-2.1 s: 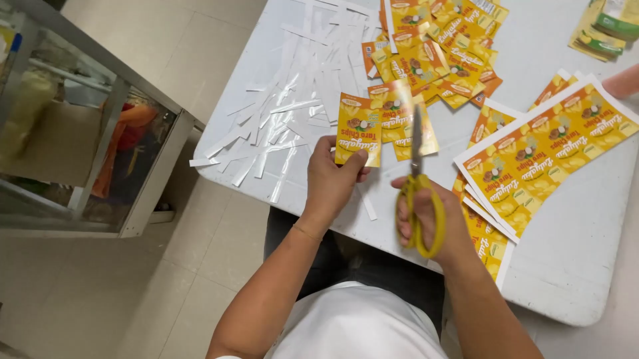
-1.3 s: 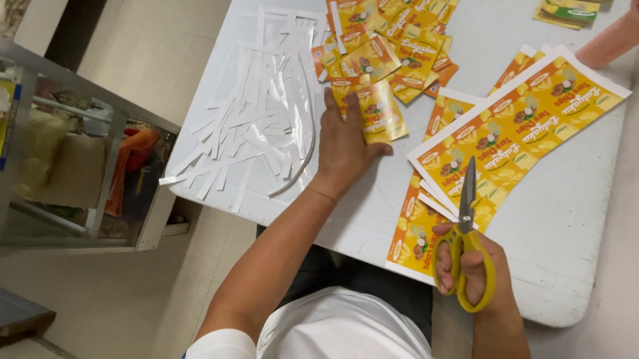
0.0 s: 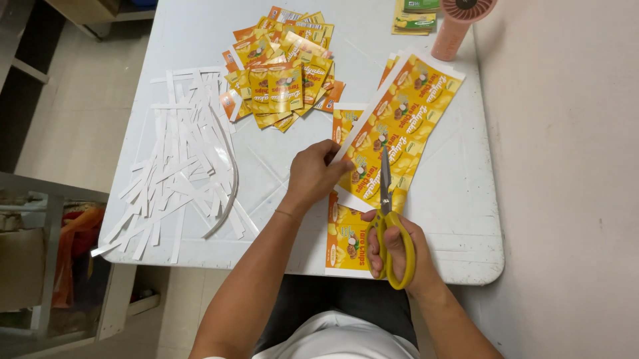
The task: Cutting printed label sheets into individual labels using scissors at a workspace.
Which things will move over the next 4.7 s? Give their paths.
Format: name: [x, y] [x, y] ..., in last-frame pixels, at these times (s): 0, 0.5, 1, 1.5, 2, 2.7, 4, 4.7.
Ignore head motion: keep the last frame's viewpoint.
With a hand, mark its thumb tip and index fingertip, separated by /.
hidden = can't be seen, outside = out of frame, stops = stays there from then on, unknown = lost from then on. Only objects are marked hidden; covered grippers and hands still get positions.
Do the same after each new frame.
yellow-handled scissors: [387, 217] [410, 211] [405, 197] [317, 163] [215, 217] [220, 200] [226, 203] [232, 205]
sheet of four yellow labels: [397, 125] [323, 146] [294, 227] [224, 179] [74, 193] [91, 199] stops
left hand: [354, 165]/[341, 154] [262, 186]/[263, 175] [210, 241]/[214, 219] [217, 207]/[228, 200] [92, 206]/[98, 199] [105, 216]/[115, 205] [104, 219]/[114, 208] [101, 220]/[113, 208]
right hand: [394, 224]/[361, 220] [414, 216]/[383, 206] [370, 219]/[385, 217] [282, 178]/[303, 173] [206, 237]/[216, 221] [208, 225]/[221, 206] [211, 228]/[227, 212] [219, 233]/[233, 213]

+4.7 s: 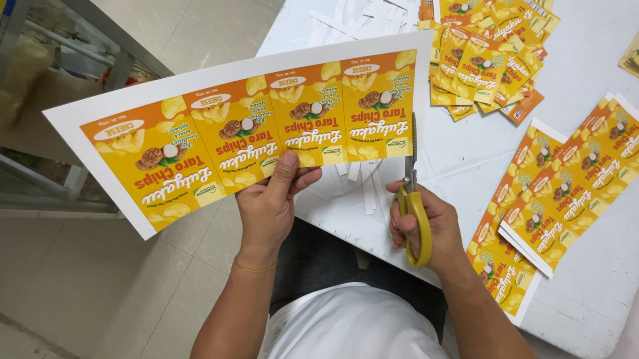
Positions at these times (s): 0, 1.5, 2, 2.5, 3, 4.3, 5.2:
yellow-handled scissors: [410, 191] [414, 199] [414, 202] [418, 199] [415, 193] [446, 186] [403, 235]
sheet of four yellow labels: [270, 125] [281, 162] [281, 164] [283, 174] [281, 175] [301, 124] [345, 68]
left hand: [287, 153]/[290, 140] [291, 187]/[293, 171] [291, 187]/[292, 171] [294, 199]/[296, 184] [291, 200]/[294, 186] [292, 179]/[292, 163] [299, 93]/[301, 73]
right hand: [403, 223]/[387, 192] [412, 221]/[387, 215] [400, 223]/[390, 220] [415, 221]/[391, 214] [409, 221]/[391, 214] [402, 211]/[416, 185] [415, 275]/[375, 226]

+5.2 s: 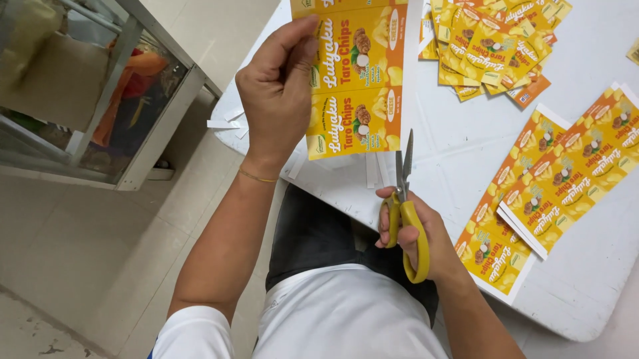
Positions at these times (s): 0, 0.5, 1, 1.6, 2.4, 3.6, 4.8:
sheet of four yellow labels: [357, 20] [365, 35] [361, 34] [359, 34] stops
left hand: [310, 45]/[314, 23] [318, 50]/[319, 32] [316, 54]/[318, 32] [314, 55]/[316, 35] [313, 57]/[313, 36] [311, 59]/[311, 40] [310, 61]/[311, 41]
right hand: [413, 234]/[376, 196] [413, 225]/[377, 188] [412, 225]/[376, 188] [411, 226]/[375, 188] [411, 226]/[375, 188] [404, 224]/[375, 190] [394, 221]/[378, 193]

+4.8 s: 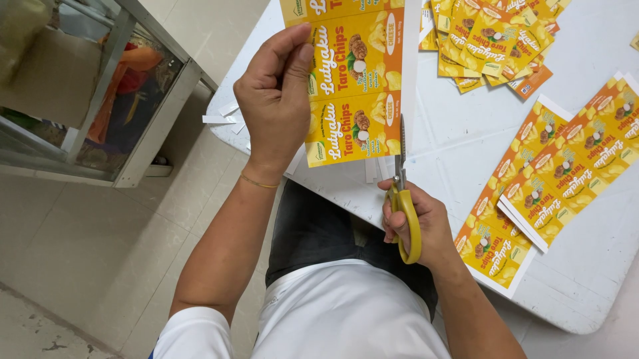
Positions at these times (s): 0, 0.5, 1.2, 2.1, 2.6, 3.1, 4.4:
yellow-handled scissors: [401, 189] [402, 189] [409, 191] [407, 191] [413, 195] stops
sheet of four yellow labels: [351, 24] [350, 21] [365, 49] [363, 49] [367, 73] [369, 74] [374, 98]
left hand: [306, 52]/[307, 31] [325, 61]/[310, 37] [339, 91]/[325, 66] [339, 91]/[326, 66] [343, 113]/[330, 89] [346, 114]/[331, 90] [350, 136]/[338, 111]
right hand: [394, 215]/[378, 187] [394, 217]/[379, 187] [409, 222]/[378, 189] [399, 221]/[380, 189] [391, 219]/[387, 204] [390, 216]/[390, 207] [381, 224]/[388, 199]

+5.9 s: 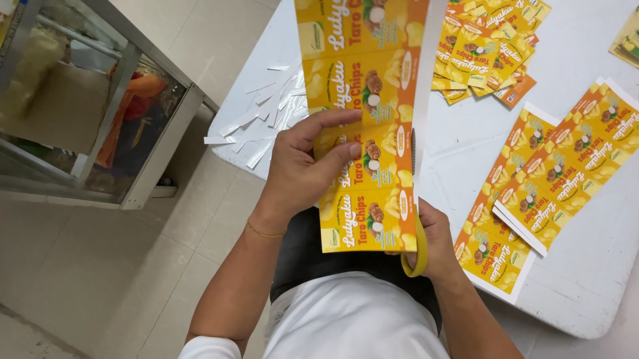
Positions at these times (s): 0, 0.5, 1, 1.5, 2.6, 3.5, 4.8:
yellow-handled scissors: [416, 207] [415, 208] [416, 210] [417, 212] [415, 209] [419, 222] [420, 213]
sheet of four yellow labels: [364, 122] [365, 139] [366, 140] [364, 146] [368, 157] [367, 159] [374, 178]
left hand: [358, 148]/[357, 114] [358, 165]/[362, 132] [358, 168]/[362, 135] [359, 174]/[360, 138] [360, 144]/[358, 112] [358, 147]/[354, 116] [369, 166]/[368, 135]

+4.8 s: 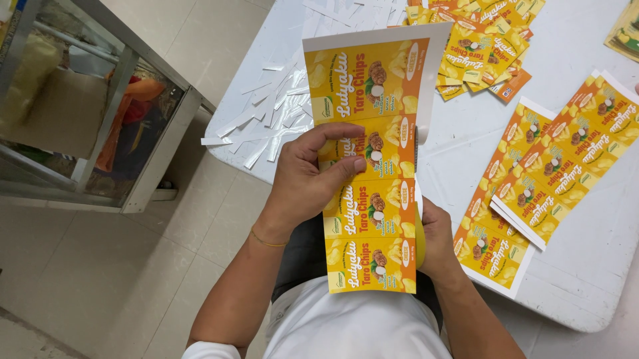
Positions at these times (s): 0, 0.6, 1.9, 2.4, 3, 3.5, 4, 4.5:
sheet of four yellow labels: [369, 175] [374, 190] [373, 188] [373, 197] [375, 199] [375, 199] stops
left hand: [364, 163]/[363, 132] [367, 174]/[368, 144] [365, 170]/[365, 143] [372, 158]/[374, 127] [373, 162]/[377, 132] [373, 161]/[375, 131] [369, 161]/[370, 133] [368, 163]/[370, 135]

